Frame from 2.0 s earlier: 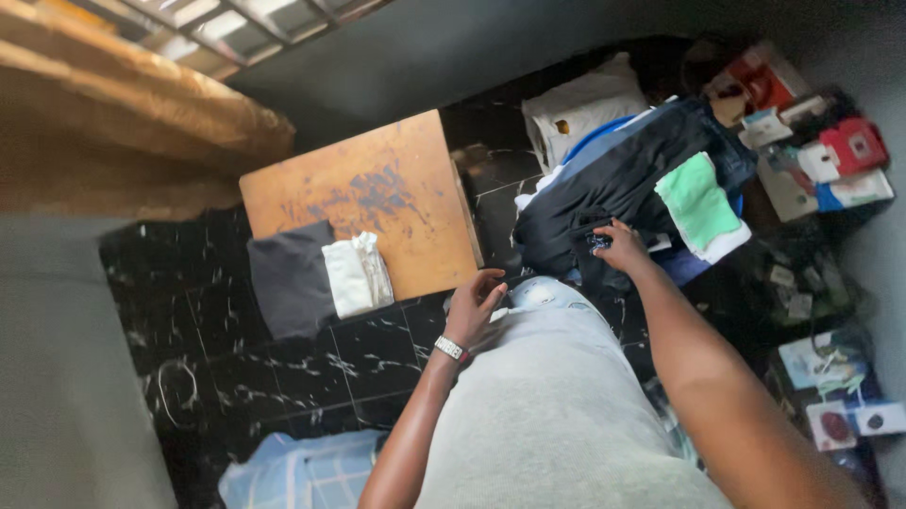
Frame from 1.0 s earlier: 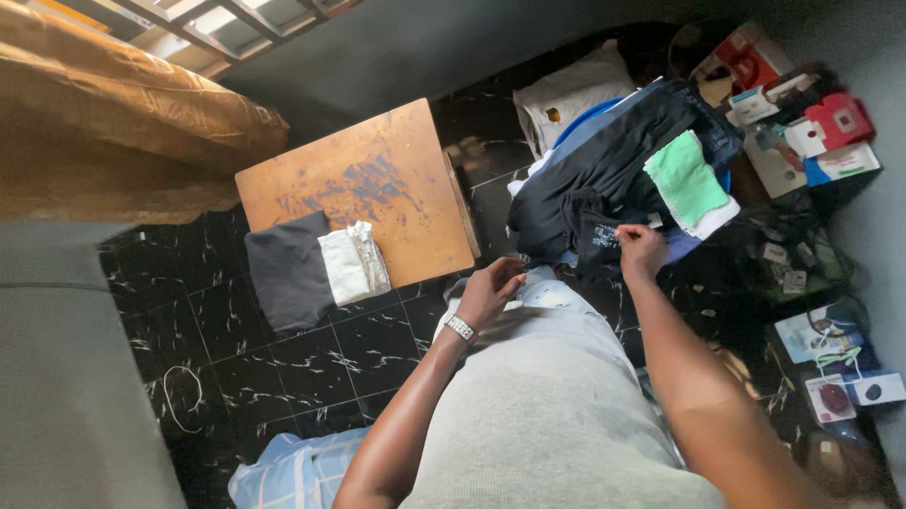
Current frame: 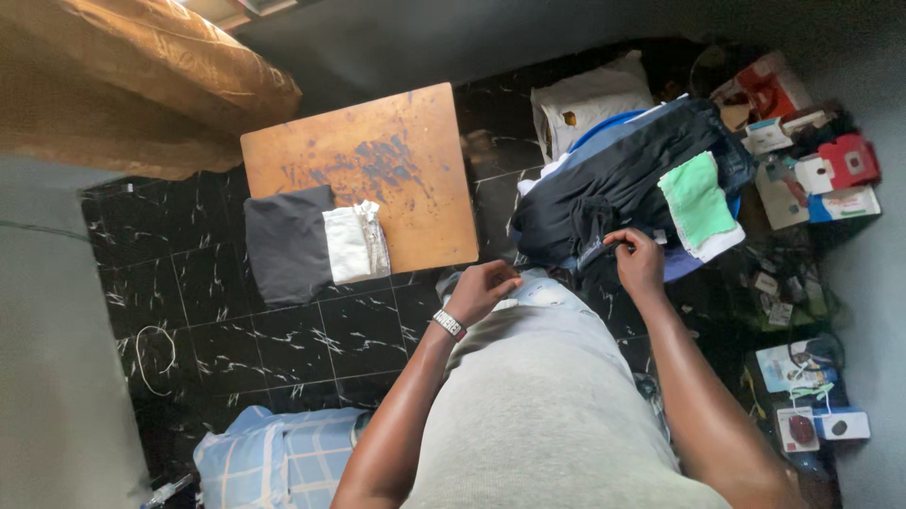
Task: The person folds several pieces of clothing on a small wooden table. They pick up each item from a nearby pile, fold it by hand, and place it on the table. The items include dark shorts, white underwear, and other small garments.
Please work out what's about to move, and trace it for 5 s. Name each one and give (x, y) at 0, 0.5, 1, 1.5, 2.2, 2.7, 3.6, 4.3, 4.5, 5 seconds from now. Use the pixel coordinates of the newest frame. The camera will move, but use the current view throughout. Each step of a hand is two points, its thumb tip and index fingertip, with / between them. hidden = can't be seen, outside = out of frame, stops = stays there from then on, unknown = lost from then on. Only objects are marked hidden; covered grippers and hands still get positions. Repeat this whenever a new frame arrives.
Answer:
black socks with white print: (596, 263) (568, 267) (442, 301) (251, 363) (142, 359) (139, 338) (194, 339) (157, 348) (136, 365) (217, 331)
left hand: (520, 280)/(516, 274) (547, 254)/(561, 224) (488, 263)/(502, 247) (412, 322)/(403, 270) (267, 272)/(272, 250) (228, 233)/(267, 217) (313, 278)/(310, 265) (297, 286)/(285, 274) (286, 288)/(275, 279) (304, 247)/(308, 238)
right hand: (622, 245)/(610, 240) (609, 258)/(594, 245) (518, 256)/(533, 248) (427, 294)/(440, 287) (345, 304)/(349, 283) (335, 303)/(333, 279) (333, 289)/(342, 256) (337, 289)/(335, 277) (323, 299)/(338, 285) (350, 296)/(356, 274)

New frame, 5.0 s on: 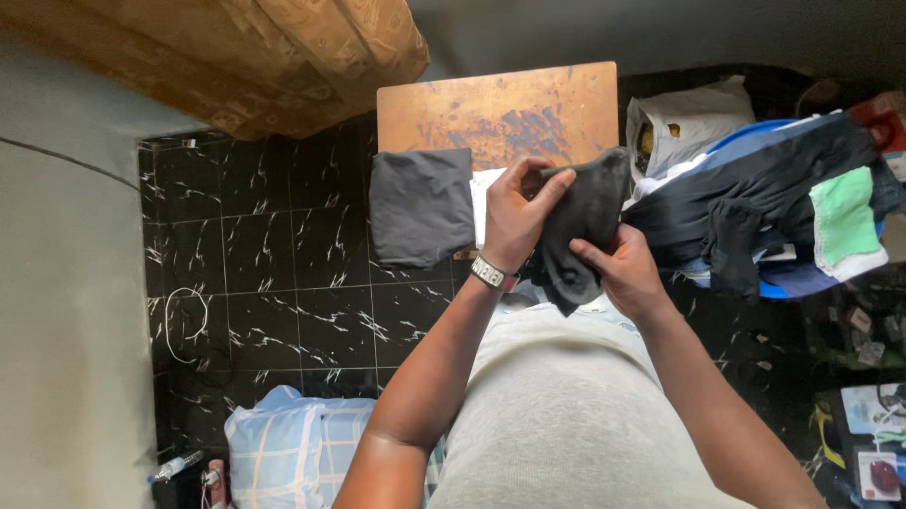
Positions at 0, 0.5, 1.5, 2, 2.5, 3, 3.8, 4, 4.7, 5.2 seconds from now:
black socks with white print: (580, 223) (596, 221) (567, 227) (572, 233) (554, 221) (558, 222) (544, 230) stops
left hand: (568, 173)/(557, 169) (561, 234)/(567, 212) (559, 236)/(546, 221) (566, 269)/(552, 262) (570, 268)/(566, 264) (573, 266)/(569, 266) (617, 278)/(616, 279) (658, 277)/(655, 277) (724, 256)/(711, 248) (735, 246)/(720, 242)
right hand: (575, 243)/(571, 223) (599, 239)/(597, 220) (585, 231)/(587, 220) (579, 226)/(583, 229) (564, 213)/(572, 214) (572, 215)/(591, 208) (685, 294)/(685, 292) (706, 288)/(707, 286) (728, 245)/(727, 237) (728, 250)/(739, 234)

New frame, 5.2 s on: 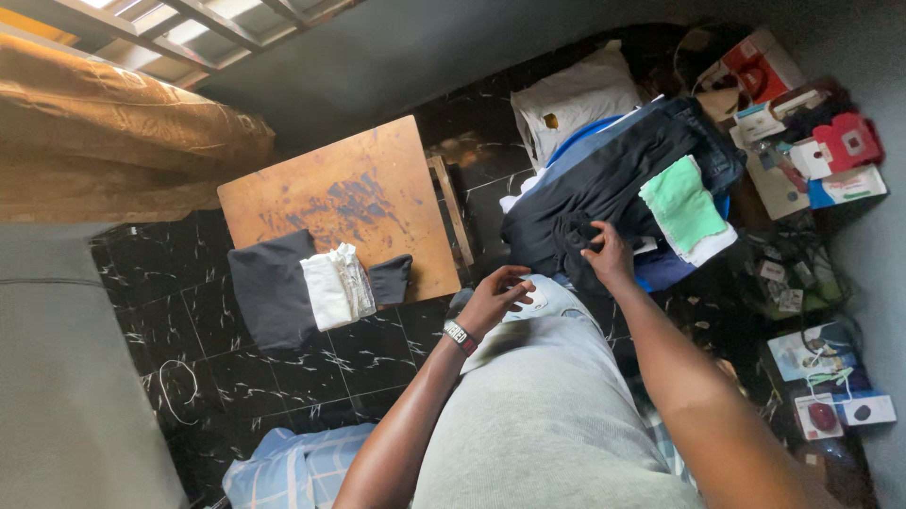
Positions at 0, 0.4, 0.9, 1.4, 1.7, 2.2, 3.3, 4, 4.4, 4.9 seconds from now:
plain black socks: (580, 250) (586, 243) (577, 269) (497, 318) (436, 337) (338, 368) (271, 367) (318, 355) (306, 354) (232, 409)
left hand: (528, 283)/(529, 273) (524, 292)/(526, 281) (512, 302)/(513, 289) (494, 316)/(494, 276) (446, 335)/(442, 298) (369, 366)/(358, 344) (277, 340)/(273, 319) (297, 321)/(348, 307) (313, 336)/(316, 303) (276, 401)/(257, 414)
right hand: (581, 251)/(590, 233) (583, 233)/(588, 221) (587, 261)/(584, 252) (528, 329)/(516, 309) (474, 344)/(458, 328) (386, 358)/(381, 341) (341, 374)/(342, 338) (353, 340)/(356, 316) (354, 328)/(352, 310) (312, 381)/(296, 384)

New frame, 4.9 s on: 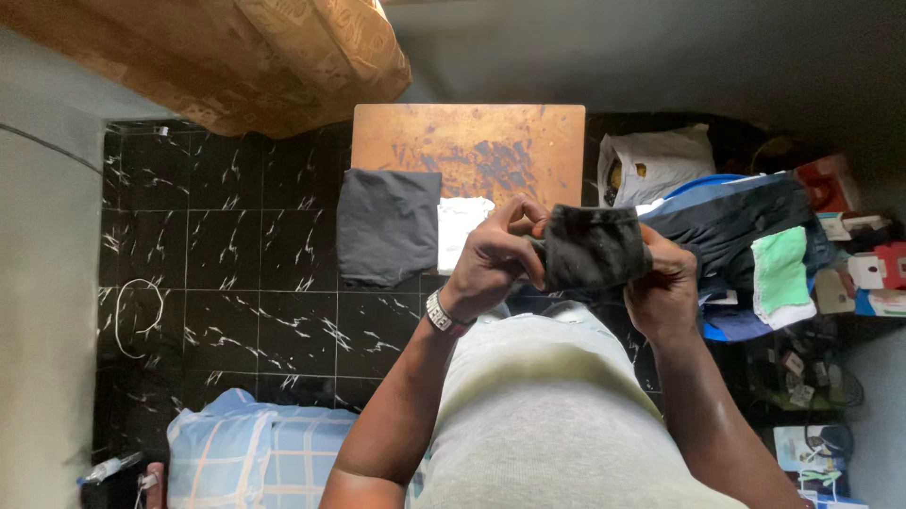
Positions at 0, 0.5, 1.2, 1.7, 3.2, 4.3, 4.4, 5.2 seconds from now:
plain black socks: (592, 249) (572, 254) (571, 229) (573, 205) (532, 266) (534, 240) stops
left hand: (542, 283)/(536, 285) (542, 249)/(551, 222) (508, 193)/(511, 166) (552, 217)/(545, 199) (533, 280)/(531, 273) (538, 283)/(531, 259) (540, 289)/(531, 260) (553, 284)/(548, 268)
right hand: (608, 266)/(606, 260) (620, 239)/(629, 243) (607, 233)/(590, 222) (594, 229)/(598, 205) (552, 260)/(555, 256) (544, 243)/(554, 236) (549, 244)/(559, 235) (583, 240)/(586, 236)

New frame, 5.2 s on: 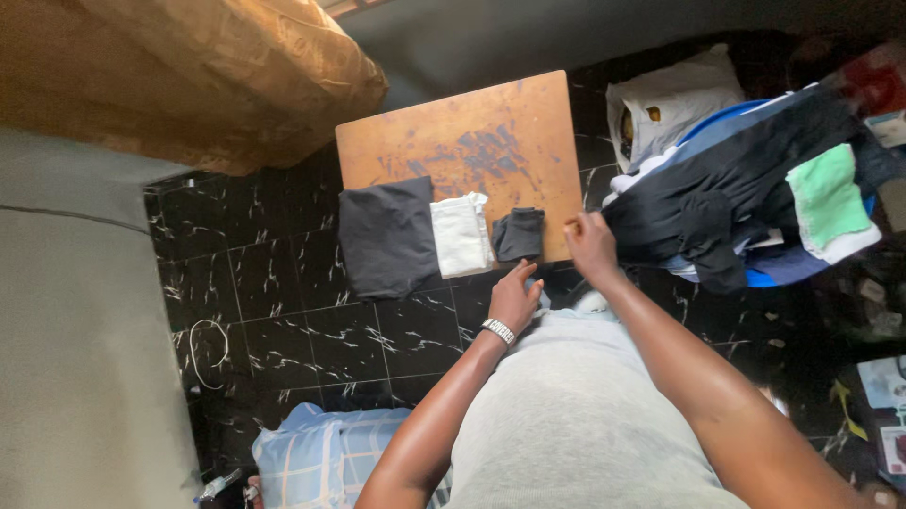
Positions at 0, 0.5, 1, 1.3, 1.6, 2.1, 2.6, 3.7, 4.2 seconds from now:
plain black socks: (711, 240) (711, 240) (711, 240) (709, 230) (724, 214) (775, 201) (616, 242) (428, 294) (409, 284)
left hand: (540, 283)/(535, 267) (587, 275)/(584, 265) (616, 269)/(609, 258) (640, 259)/(632, 255) (708, 233)/(684, 197) (750, 210)/(746, 170) (598, 241)/(605, 234) (396, 271)/(422, 267) (377, 275)/(375, 254)
right hand: (567, 231)/(570, 225) (685, 243)/(692, 238) (679, 232)/(687, 215) (697, 220)/(720, 201) (725, 225)/(737, 190) (767, 215)/(771, 195) (684, 197)/(642, 204) (443, 278)/(441, 280) (432, 281)/(433, 269)

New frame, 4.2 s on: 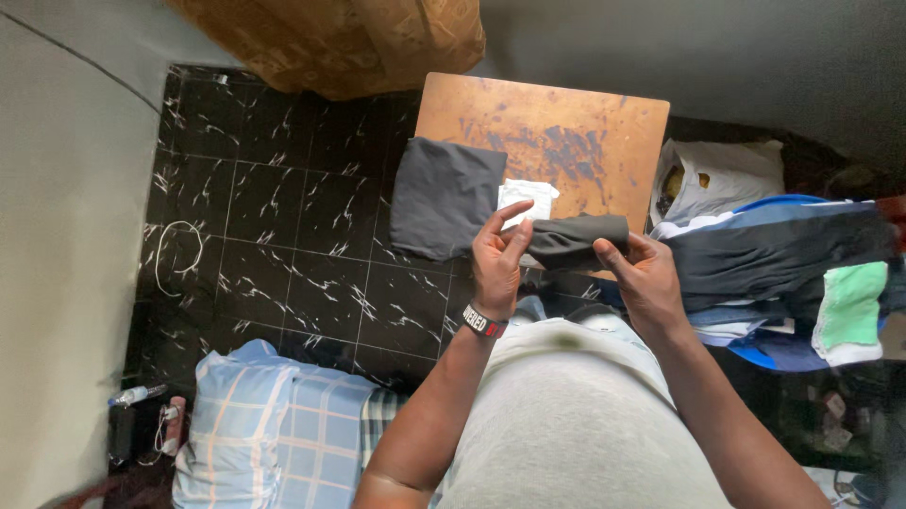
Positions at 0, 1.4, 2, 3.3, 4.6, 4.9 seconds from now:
plain black socks: (576, 240) (627, 267) (601, 247) (602, 230) (580, 238) (580, 239)
left hand: (530, 222)/(530, 201) (603, 250)/(608, 218) (588, 239)/(591, 228) (585, 228)/(580, 217) (572, 283)/(565, 273) (583, 282)/(582, 259)
right hand: (597, 246)/(587, 236) (646, 243)/(657, 234) (615, 253)/(606, 242) (610, 242)/(631, 208) (592, 244)/(601, 235) (590, 246)/(604, 242)

